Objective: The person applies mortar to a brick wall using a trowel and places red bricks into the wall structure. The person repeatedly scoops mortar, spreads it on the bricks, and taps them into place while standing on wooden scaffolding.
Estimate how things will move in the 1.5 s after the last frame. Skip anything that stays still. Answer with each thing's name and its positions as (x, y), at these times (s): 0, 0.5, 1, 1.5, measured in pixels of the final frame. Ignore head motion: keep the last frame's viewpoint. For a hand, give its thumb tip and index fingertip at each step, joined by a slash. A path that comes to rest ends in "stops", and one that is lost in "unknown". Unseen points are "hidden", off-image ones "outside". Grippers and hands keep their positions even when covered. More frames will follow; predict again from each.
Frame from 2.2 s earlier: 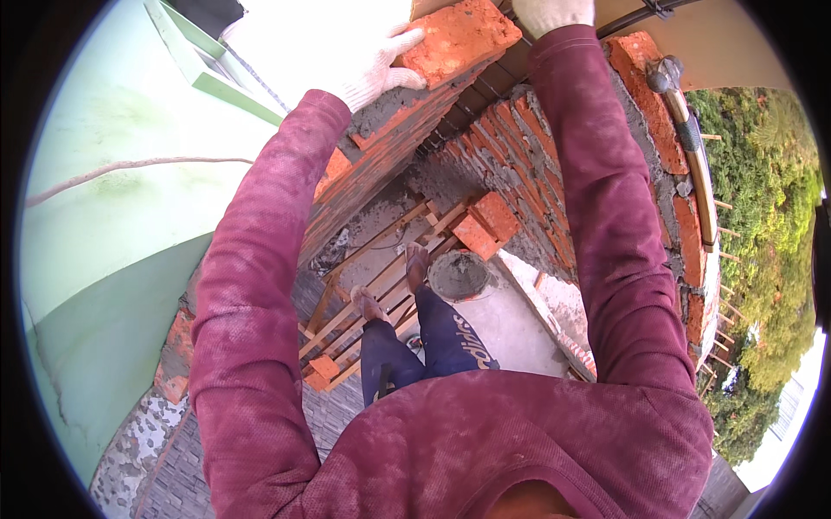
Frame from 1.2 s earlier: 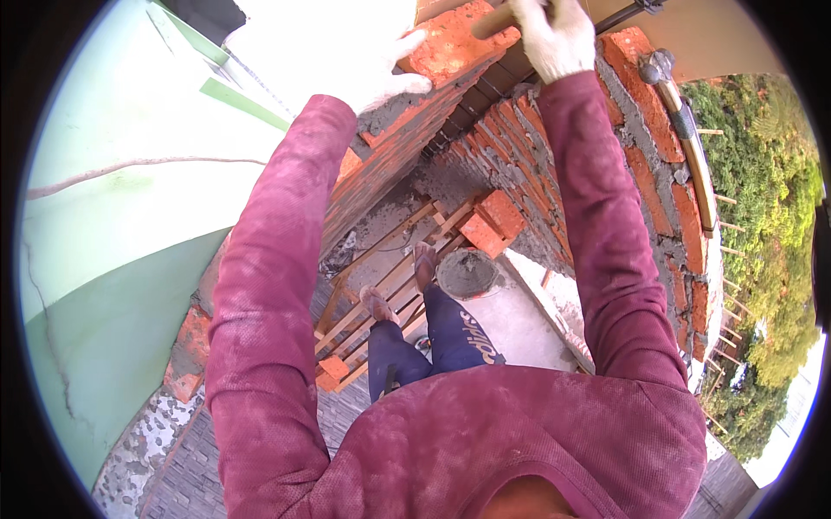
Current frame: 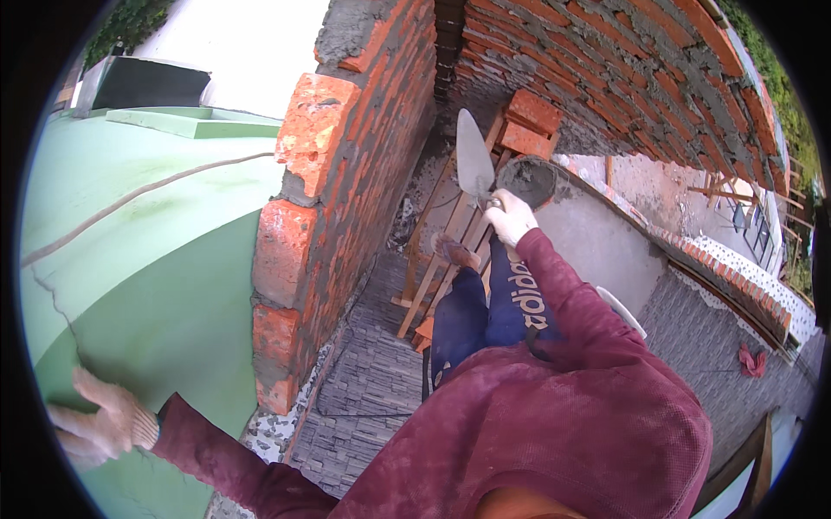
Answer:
steel trowel with wooden handle: (478, 171) (543, 174) (531, 190) (517, 192)
right hand: (486, 209)/(491, 201) (561, 189)/(560, 187) (538, 208)/(540, 203) (509, 207)/(511, 205)

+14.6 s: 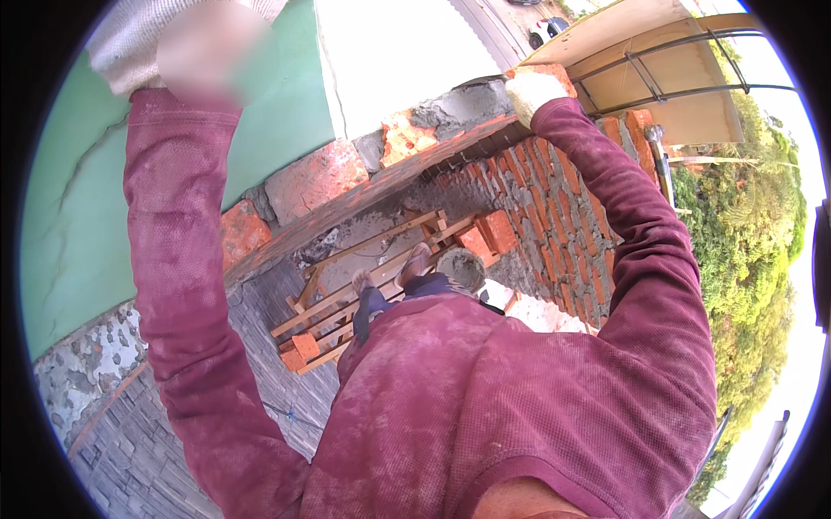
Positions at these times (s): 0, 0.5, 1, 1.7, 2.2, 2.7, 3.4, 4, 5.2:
steel trowel with wooden handle: (486, 82) (477, 149) (447, 265) (450, 275) (452, 265) (475, 285) (444, 281) (435, 279) (480, 165)
right hand: (514, 95)/(514, 89) (479, 169)/(456, 175) (447, 303)/(452, 297) (460, 289)/(459, 289) (462, 294)/(462, 280) (482, 294)/(485, 291) (433, 291)/(431, 290) (426, 294)/(426, 291) (529, 210)/(520, 197)

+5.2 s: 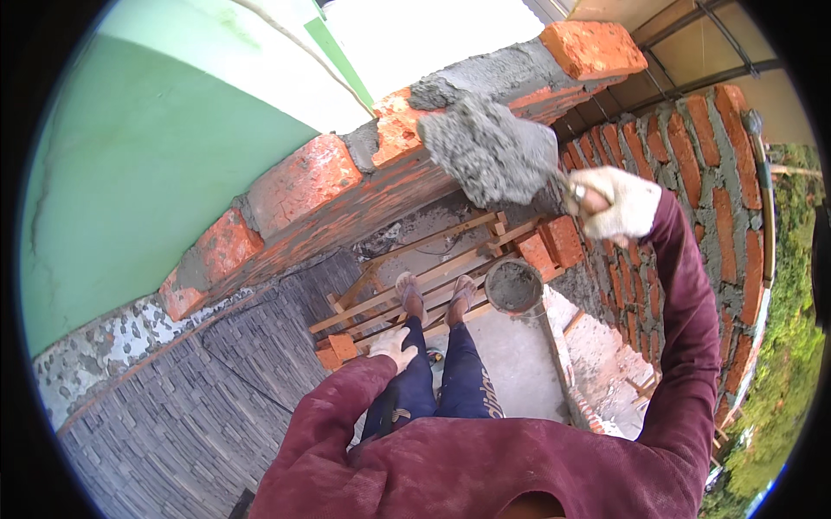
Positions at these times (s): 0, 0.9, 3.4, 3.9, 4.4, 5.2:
steel trowel with wooden handle: (522, 162) (474, 159) (491, 140) (547, 281) (494, 333) (516, 352)
red clay brick: (564, 240) (564, 240) (564, 240) (564, 240) (568, 249) (461, 266)
right hand: (592, 233)/(580, 213) (500, 200)/(492, 213) (507, 177)/(511, 179) (526, 308)/(535, 307) (470, 334)/(469, 337) (504, 350)/(503, 352)

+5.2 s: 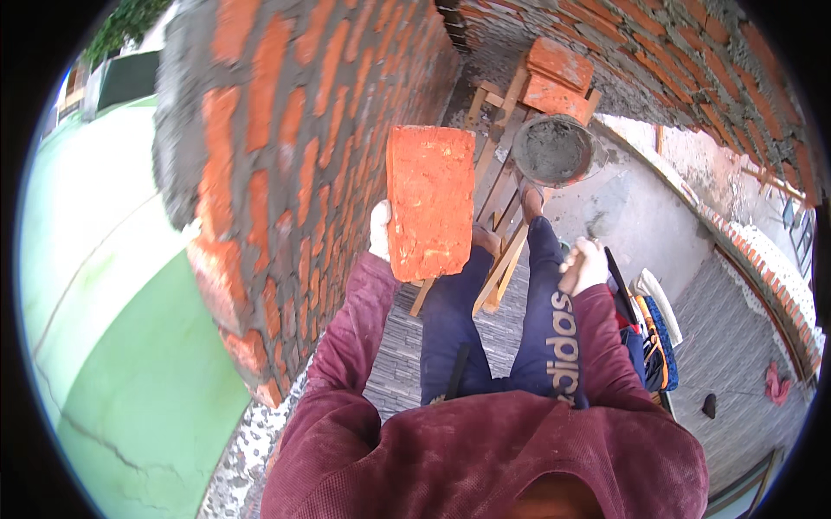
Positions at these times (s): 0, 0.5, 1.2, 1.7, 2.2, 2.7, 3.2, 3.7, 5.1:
steel trowel with wooden handle: (595, 231) (627, 227) (597, 124) hidden hidden hidden hidden hidden hidden
red clay brick: (431, 201) (94, 273) (136, 77) (121, 100) (126, 89) (133, 89) (130, 107) (130, 132) (113, 150)
left hand: (381, 203)/(416, 189) (184, 252)/(115, 167) (202, 95)/(158, 56) (195, 133)/(149, 88) (208, 119)/(156, 71) (210, 114)/(163, 75) (180, 123)/(162, 101) (170, 139)/(155, 119) (154, 169)/(153, 159)
right hand: (580, 238)/(581, 239) (609, 264)/(615, 259) (603, 194)/(608, 183) unknown

